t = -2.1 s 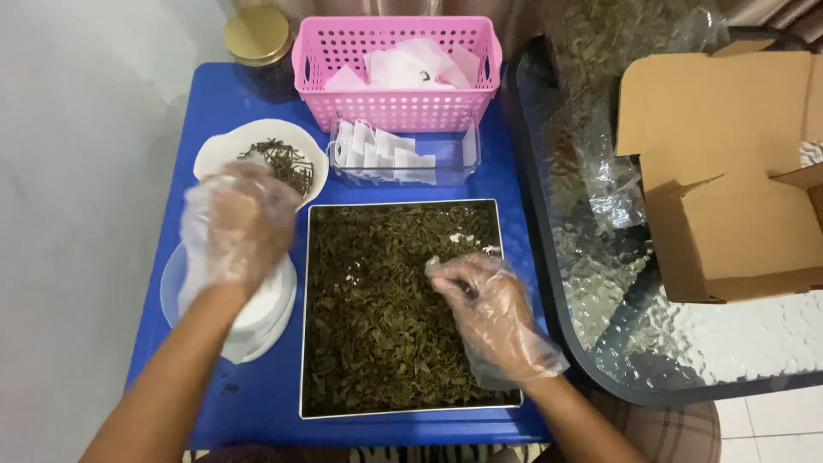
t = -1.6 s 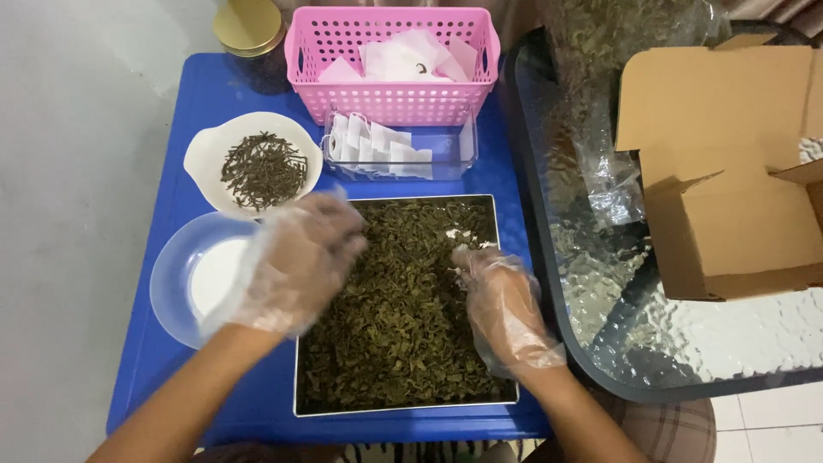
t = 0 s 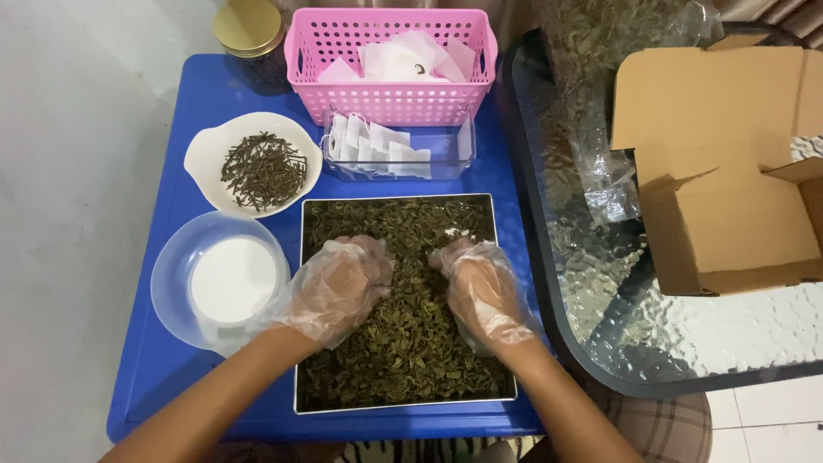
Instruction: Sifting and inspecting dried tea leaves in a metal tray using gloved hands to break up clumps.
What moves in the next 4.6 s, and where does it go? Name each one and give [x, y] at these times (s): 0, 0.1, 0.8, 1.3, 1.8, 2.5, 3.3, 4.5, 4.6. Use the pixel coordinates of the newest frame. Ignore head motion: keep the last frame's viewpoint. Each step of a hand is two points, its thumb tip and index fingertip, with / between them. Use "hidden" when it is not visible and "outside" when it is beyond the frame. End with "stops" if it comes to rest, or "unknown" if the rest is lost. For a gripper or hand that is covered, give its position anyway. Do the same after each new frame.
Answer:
left hand: [360, 253]/[363, 250] [366, 254]/[369, 248] [400, 286]/[394, 290] [357, 232]/[352, 246] [314, 207]/[298, 200] [387, 318]/[363, 261] [371, 306]/[382, 260] [391, 317]/[401, 270] [401, 323]/[400, 271]
right hand: [447, 265]/[450, 272] [471, 273]/[461, 255] [424, 281]/[428, 279] [434, 274]/[429, 271] [433, 277]/[435, 270] [430, 335]/[424, 288] [443, 319]/[420, 273] [448, 286]/[424, 256] [441, 299]/[418, 261]

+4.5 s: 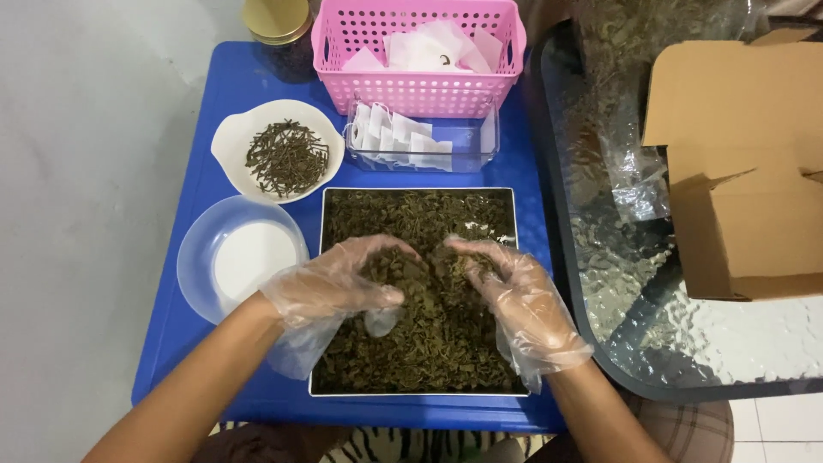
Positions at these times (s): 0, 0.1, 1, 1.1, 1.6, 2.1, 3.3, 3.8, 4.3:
left hand: [409, 302]/[420, 258] [418, 309]/[419, 259] [437, 324]/[379, 269] [428, 309]/[377, 265] [390, 290]/[376, 263] [429, 322]/[416, 276] [417, 270]/[411, 277] [319, 183]/[312, 182] [327, 230]/[348, 217]
right hand: [467, 275]/[444, 244] [459, 288]/[438, 249] [419, 336]/[451, 268] [425, 324]/[459, 260] [466, 296]/[466, 259] [460, 305]/[458, 263] [452, 308]/[429, 290] [456, 296]/[450, 271] [484, 279]/[476, 274]

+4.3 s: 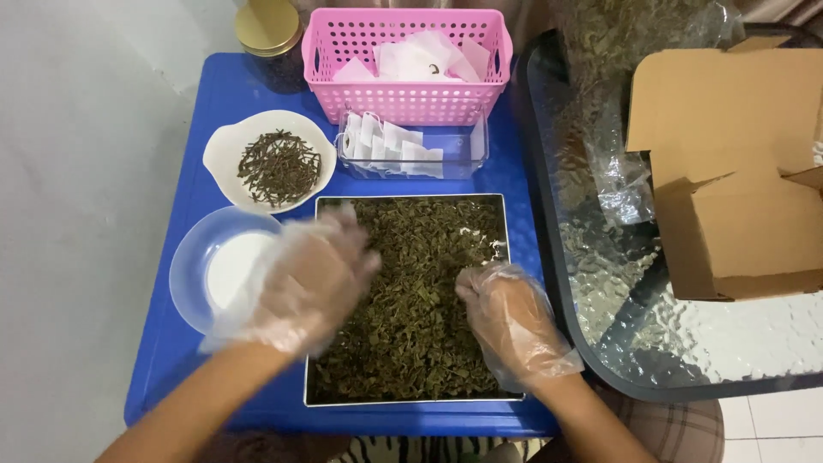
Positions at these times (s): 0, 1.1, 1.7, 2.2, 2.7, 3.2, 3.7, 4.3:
dried green tea leaves: [411, 298] [415, 289] [416, 293] [433, 300] [435, 303] [436, 302] [429, 297] [417, 297]
left hand: [315, 239]/[337, 226] [370, 294]/[376, 265] [394, 292]/[402, 276] [431, 327]/[424, 312] [418, 316]/[417, 321] [421, 312]/[415, 313] [408, 290]/[421, 290] [406, 265]/[407, 263]
right hand: [474, 283]/[467, 278] [445, 308]/[457, 273] [442, 282]/[438, 275] [445, 282]/[484, 274] [449, 285]/[433, 282] [455, 273]/[466, 278] [441, 277]/[427, 264] [454, 302]/[441, 286]

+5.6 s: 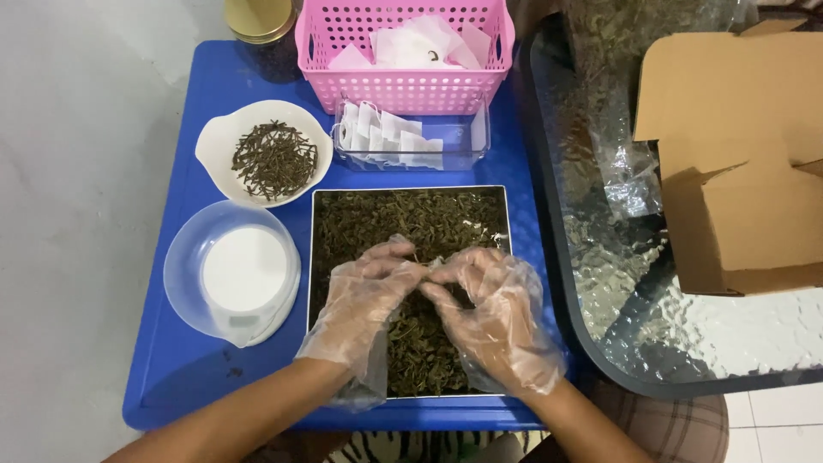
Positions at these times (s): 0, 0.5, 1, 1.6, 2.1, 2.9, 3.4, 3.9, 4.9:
dried green tea leaves: [414, 298] [414, 294] [407, 290] [406, 290] [410, 293] [403, 288] [399, 291] [408, 293] [410, 288]
left hand: [423, 274]/[417, 279] [411, 272]/[406, 256] [383, 229]/[388, 232] [269, 154]/[258, 144] [318, 291]/[306, 291] [372, 317]/[351, 301] [361, 310]/[346, 309] [365, 341]/[357, 341] [373, 283]/[382, 279]
right hand: [422, 283]/[438, 277] [446, 307]/[437, 284] [502, 299]/[474, 265] [489, 261]/[488, 260] [460, 323]/[460, 282] [443, 310]/[427, 288] [406, 316]/[405, 306] [452, 342]/[438, 353] [451, 286]/[436, 251]

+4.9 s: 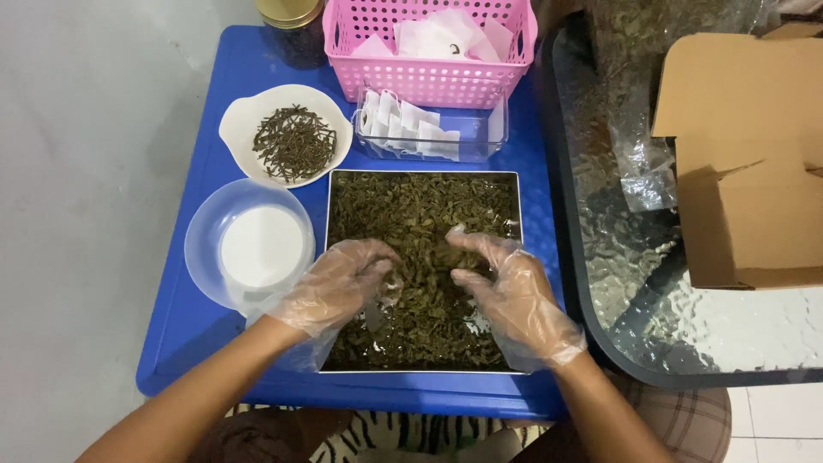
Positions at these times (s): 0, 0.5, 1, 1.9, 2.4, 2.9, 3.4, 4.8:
left hand: [388, 265]/[395, 262] [388, 268]/[407, 259] [400, 302]/[371, 259] [396, 282]/[398, 253] [393, 289]/[405, 264] [396, 282]/[405, 261] [377, 273]/[398, 249] [398, 240]/[397, 239]
right hand: [465, 270]/[452, 235] [462, 285]/[454, 268] [458, 337]/[476, 252] [447, 296]/[441, 253] [442, 300]/[431, 259] [444, 308]/[439, 283] [427, 301]/[428, 281] [469, 281]/[482, 277]

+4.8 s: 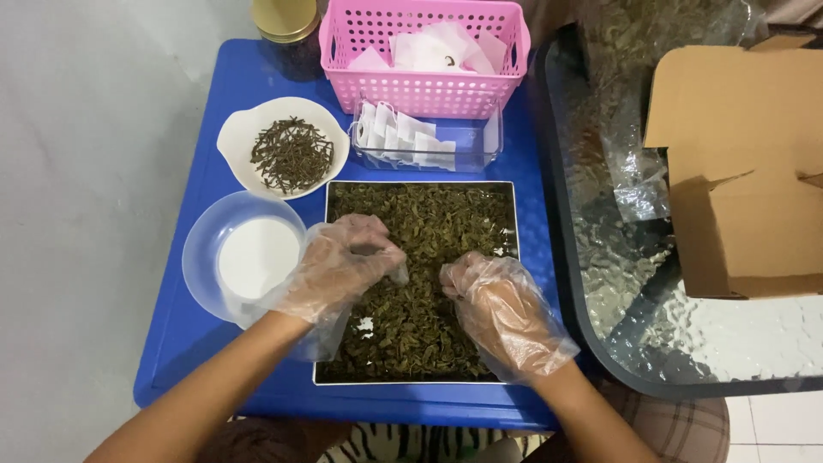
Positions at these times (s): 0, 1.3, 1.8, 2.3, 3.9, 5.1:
left hand: [394, 251]/[393, 250] [369, 218]/[371, 216] [367, 211]/[374, 219] [393, 261]/[397, 263] [395, 286]/[385, 211] [385, 274]/[410, 226]
right hand: [464, 292]/[478, 288] [480, 277]/[469, 263] [442, 266]/[439, 271] [433, 278]/[431, 276] [496, 261]/[510, 254] [453, 286]/[439, 233]

